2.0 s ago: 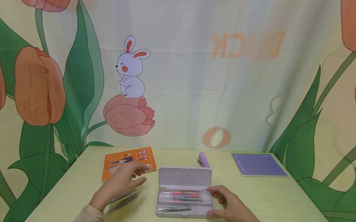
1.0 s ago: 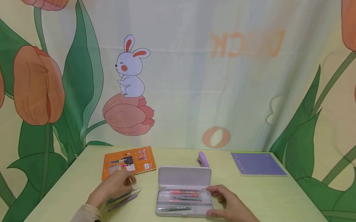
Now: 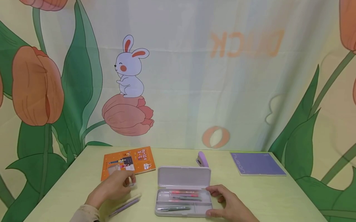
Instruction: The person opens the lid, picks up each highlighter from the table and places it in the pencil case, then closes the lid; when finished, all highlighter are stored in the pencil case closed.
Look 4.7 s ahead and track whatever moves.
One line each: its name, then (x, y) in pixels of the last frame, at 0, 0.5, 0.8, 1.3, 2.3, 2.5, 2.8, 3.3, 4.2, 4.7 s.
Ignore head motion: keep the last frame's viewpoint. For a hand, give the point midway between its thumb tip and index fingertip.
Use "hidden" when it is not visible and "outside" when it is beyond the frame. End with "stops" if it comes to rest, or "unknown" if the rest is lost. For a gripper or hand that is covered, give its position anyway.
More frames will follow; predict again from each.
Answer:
blue highlighter: (123, 189) (125, 183) (133, 183) (158, 193) (175, 209) stops
yellow highlighter: (126, 202) (126, 202) (123, 199) (117, 194) (119, 181) (119, 181) (119, 181) (119, 181) (120, 188) (126, 184)
left hand: (137, 180) (140, 176) (147, 176) (169, 187) (183, 194) (180, 188) (165, 176) (135, 175) (130, 182) (137, 177)

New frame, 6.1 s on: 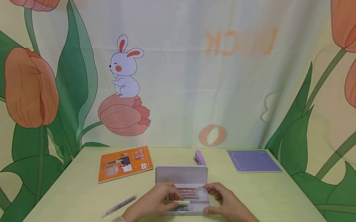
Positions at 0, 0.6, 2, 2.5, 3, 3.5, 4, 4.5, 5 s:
purple highlighter: (119, 206) (119, 206) (122, 205) (120, 203) (123, 202) (130, 195) (146, 189) (167, 189) (182, 193)
left hand: (181, 195) (181, 196) (130, 195) (129, 195) (131, 195) (138, 189) (152, 183) (170, 183) (185, 187)

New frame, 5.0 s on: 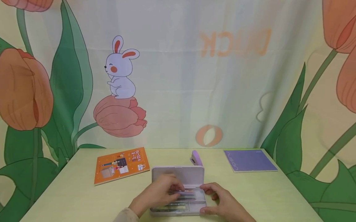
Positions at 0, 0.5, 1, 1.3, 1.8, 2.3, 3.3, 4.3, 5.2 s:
left hand: (181, 187) (179, 185) (161, 180) (153, 178) (158, 185) (158, 188) (157, 196) (155, 200) (157, 198)

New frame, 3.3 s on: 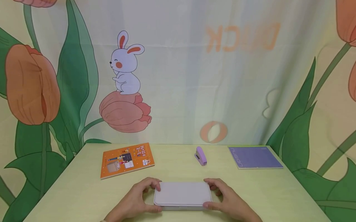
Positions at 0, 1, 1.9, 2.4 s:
left hand: (162, 191) (160, 195) (162, 193) (165, 183)

